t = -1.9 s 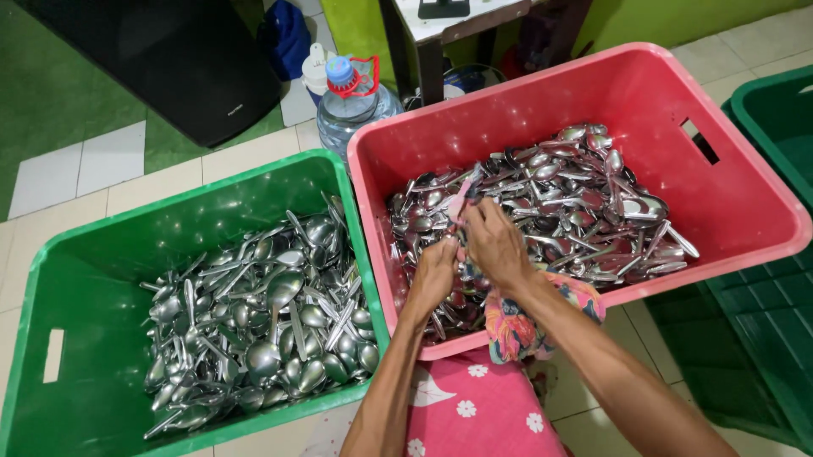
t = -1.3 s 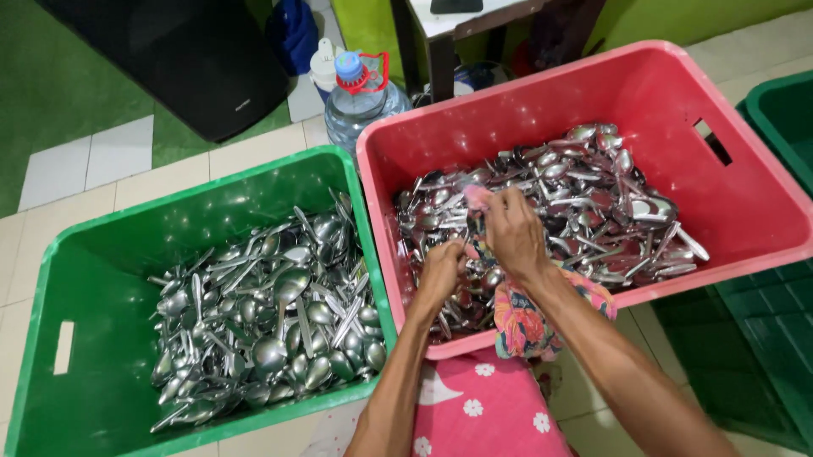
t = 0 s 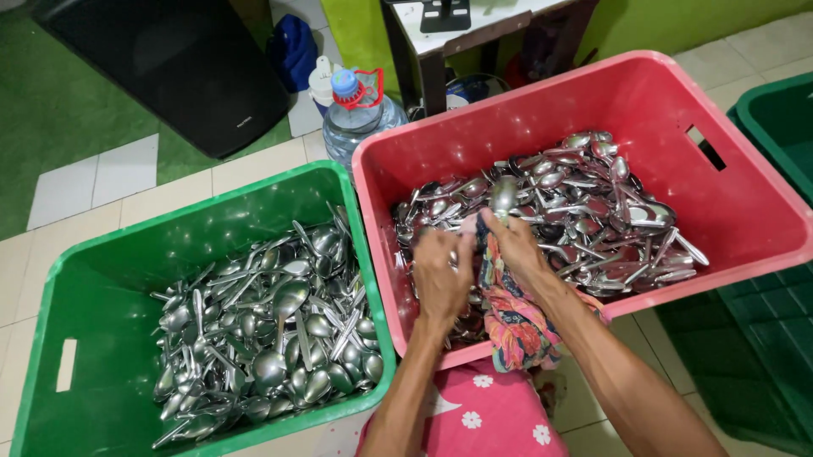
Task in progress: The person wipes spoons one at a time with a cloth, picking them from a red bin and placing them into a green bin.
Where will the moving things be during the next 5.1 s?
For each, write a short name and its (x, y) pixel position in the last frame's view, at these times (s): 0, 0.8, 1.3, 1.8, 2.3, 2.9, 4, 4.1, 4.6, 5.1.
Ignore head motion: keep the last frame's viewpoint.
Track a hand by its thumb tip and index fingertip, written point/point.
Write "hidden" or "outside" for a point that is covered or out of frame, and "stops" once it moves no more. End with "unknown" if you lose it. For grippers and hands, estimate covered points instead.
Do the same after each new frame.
floral cloth: (514, 311) (533, 322) (544, 325) (539, 321) (537, 330) (535, 324) (514, 322) (514, 318) (500, 289) (558, 254)
metal spoon: (502, 203) (456, 260) (441, 238) (439, 223) (433, 224) (463, 237) (479, 269) (468, 261) hidden hidden
left hand: (473, 239)/(468, 230) (429, 212)/(454, 215) (416, 211)/(434, 212) (426, 209)/(430, 211) (415, 206)/(418, 206) (458, 238)/(468, 248) (450, 210)/(471, 215) (433, 207)/(453, 212) (338, 169)/(317, 170) (516, 228)/(528, 225)
right hand: (485, 211)/(472, 225) (474, 224)/(470, 208) (468, 268)/(463, 256) (477, 231)/(482, 222) (464, 262)/(475, 257) (471, 237)/(465, 207) (461, 256)/(462, 266) (461, 259)/(457, 269) (488, 224)/(469, 211) (619, 206)/(566, 217)

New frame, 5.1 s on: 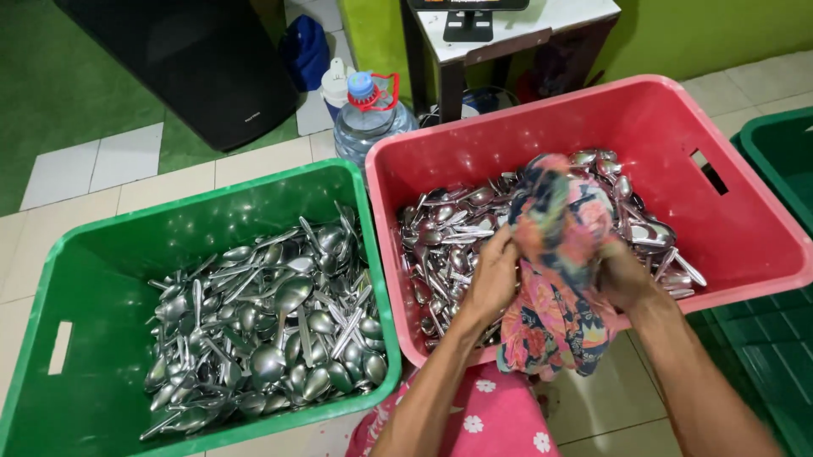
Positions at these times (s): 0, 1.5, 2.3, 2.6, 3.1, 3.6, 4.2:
floral cloth: (559, 264) (607, 285) (605, 294) (546, 275) (545, 323) stops
small bunch of metal spoons: hidden hidden hidden (473, 242) (477, 266) (476, 264) (463, 263)
left hand: (521, 236)/(531, 234) (507, 247)/(489, 251) (466, 247)/(461, 238) (465, 271)/(470, 276) (474, 288)/(474, 293) (464, 285)/(468, 288) (457, 273)/(459, 281)
right hand: (619, 221)/(567, 229) (666, 231)/(644, 219) (622, 233)/(631, 228) (515, 243)/(532, 242) (486, 260)/(491, 240) (506, 242)/(521, 224) (490, 257)/(488, 241)

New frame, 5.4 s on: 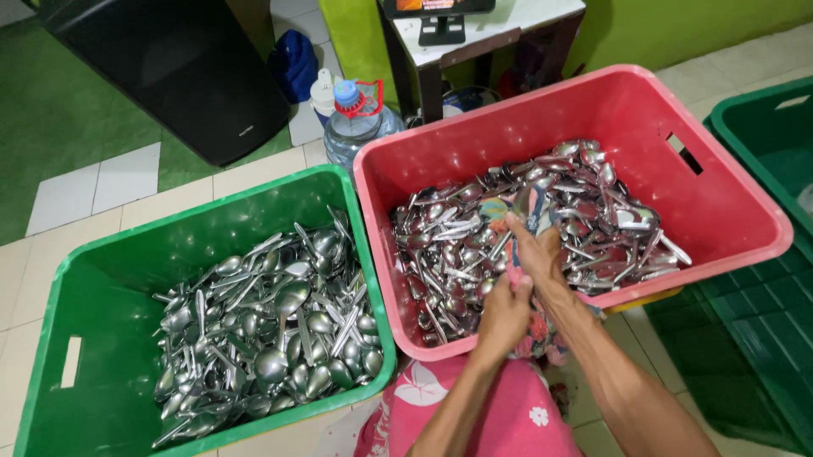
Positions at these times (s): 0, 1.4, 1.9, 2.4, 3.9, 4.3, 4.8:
floral cloth: (527, 260) (516, 263) (518, 310) (503, 273) (524, 313) (517, 313) (530, 319)
small bunch of metal spoons: (522, 216) (462, 263) (436, 234) hidden (444, 241) (453, 237) (446, 238)
left hand: (528, 278)/(520, 278) (453, 225)/(464, 212) (422, 217)/(442, 217) (443, 220)/(461, 226) (425, 232)/(432, 234) (443, 230)/(448, 224) (440, 232)/(440, 235)
right hand: (511, 219)/(512, 225) (479, 240)/(476, 239) (459, 281)/(478, 279) (462, 271)/(469, 270) (473, 270)/(490, 272) (470, 258)/(483, 268) (461, 268)/(498, 282)

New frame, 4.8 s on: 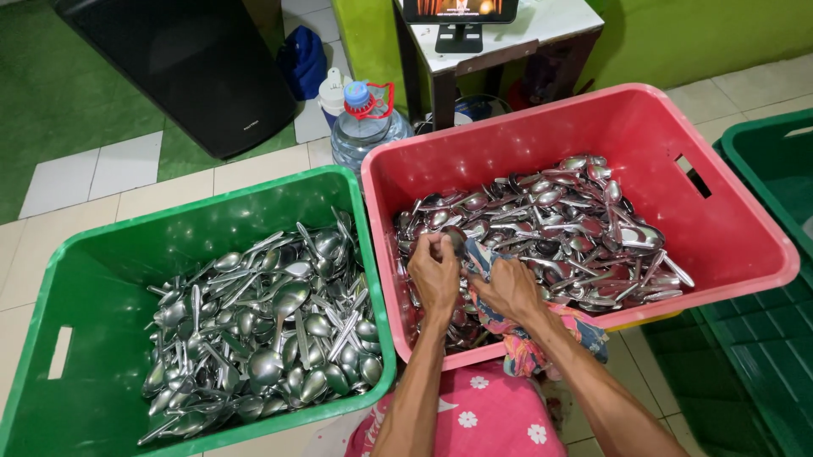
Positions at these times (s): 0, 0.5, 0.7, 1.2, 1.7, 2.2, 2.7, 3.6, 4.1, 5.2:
floral cloth: (533, 330) (525, 323) (511, 273) (530, 332) (529, 296) (526, 298) (516, 298) (523, 320) (526, 323) (532, 318)
small bunch of metal spoons: (452, 244) (414, 238) hidden hidden hidden hidden hidden (471, 253) (451, 249) (490, 249)
left hand: (447, 238)/(447, 240) (415, 234)/(421, 228) (452, 241)/(469, 235) (449, 232)/(462, 223) (442, 248)/(438, 245) (426, 277)/(424, 279) (452, 250)/(454, 238) (464, 256)/(463, 245) (441, 221)/(433, 221) (488, 275)/(480, 274)
right hand: (466, 275)/(502, 291) (484, 255)/(483, 267) (469, 269)/(466, 254) (463, 279)/(479, 285) (528, 231)/(518, 240) (512, 235)/(519, 266) (480, 274)/(474, 258) (469, 273)/(476, 270) (463, 278)/(476, 283) (494, 242)/(504, 271)

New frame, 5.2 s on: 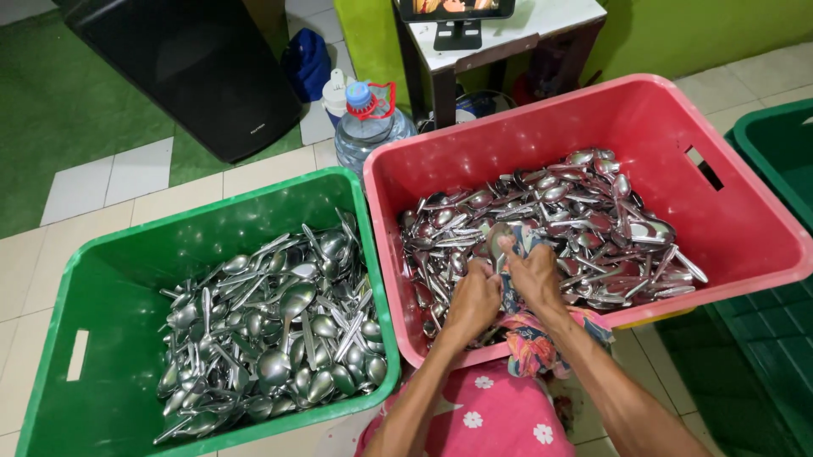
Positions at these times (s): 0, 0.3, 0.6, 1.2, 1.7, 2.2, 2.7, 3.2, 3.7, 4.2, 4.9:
floral cloth: (540, 317) (540, 310) (533, 317) (538, 320) (533, 314) (539, 314) (532, 322) (536, 304) (536, 317) (547, 282) (574, 239)
small bunch of metal spoons: (495, 248) (478, 241) (467, 232) (478, 236) (487, 239) (491, 260) (490, 253) (462, 255) (431, 227) hidden hidden
left hand: (494, 275)/(486, 273) (470, 267)/(471, 268) (457, 255)/(461, 262) (450, 259)/(455, 270) (477, 264)/(485, 285) (480, 279)/(484, 305) (472, 235)/(458, 248) (453, 228)/(461, 217) (420, 208)/(438, 215) (313, 210)/(309, 219) (533, 217)/(553, 221)
right hand: (500, 241)/(511, 270) (504, 230)/(517, 264) (481, 266)/(481, 240) (483, 281)/(497, 276) (505, 233)/(477, 254) (501, 245)/(497, 240) (488, 247)/(481, 256) (512, 235)/(509, 263) (459, 284)/(456, 259) (567, 197)/(582, 227) (608, 130)/(573, 128)

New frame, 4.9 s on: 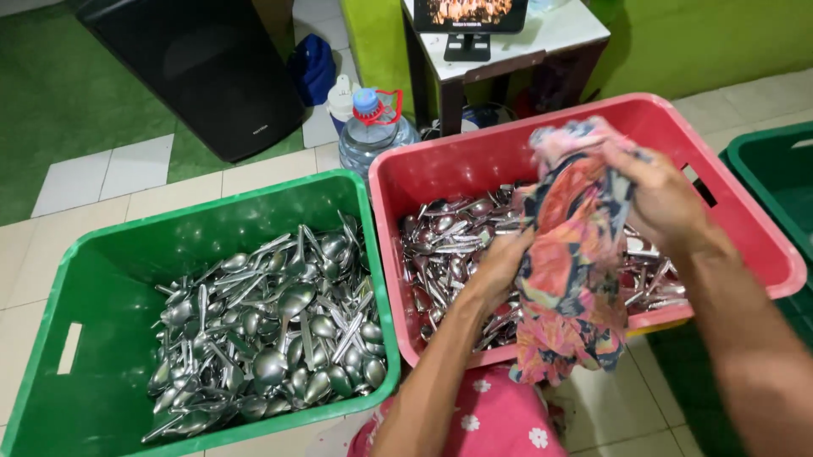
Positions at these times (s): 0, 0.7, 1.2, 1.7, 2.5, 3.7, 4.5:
floral cloth: (574, 248) (578, 269) (577, 277) (586, 298) (599, 301) (533, 298) (548, 316)
metal spoon: hidden hidden hidden hidden hidden (441, 237) (470, 261)
left hand: (535, 225)/(554, 230) (518, 242)/(488, 231) (544, 215)/(547, 208) (576, 285)/(573, 275) (459, 243)/(456, 240) (450, 235)/(447, 239) (466, 266)/(462, 262)
right hand: (612, 145)/(579, 141) (618, 212)/(593, 206) (609, 242)/(586, 237) (603, 243)/(591, 232) (608, 260)/(608, 256) (505, 244)/(519, 238) (495, 270)/(501, 245)

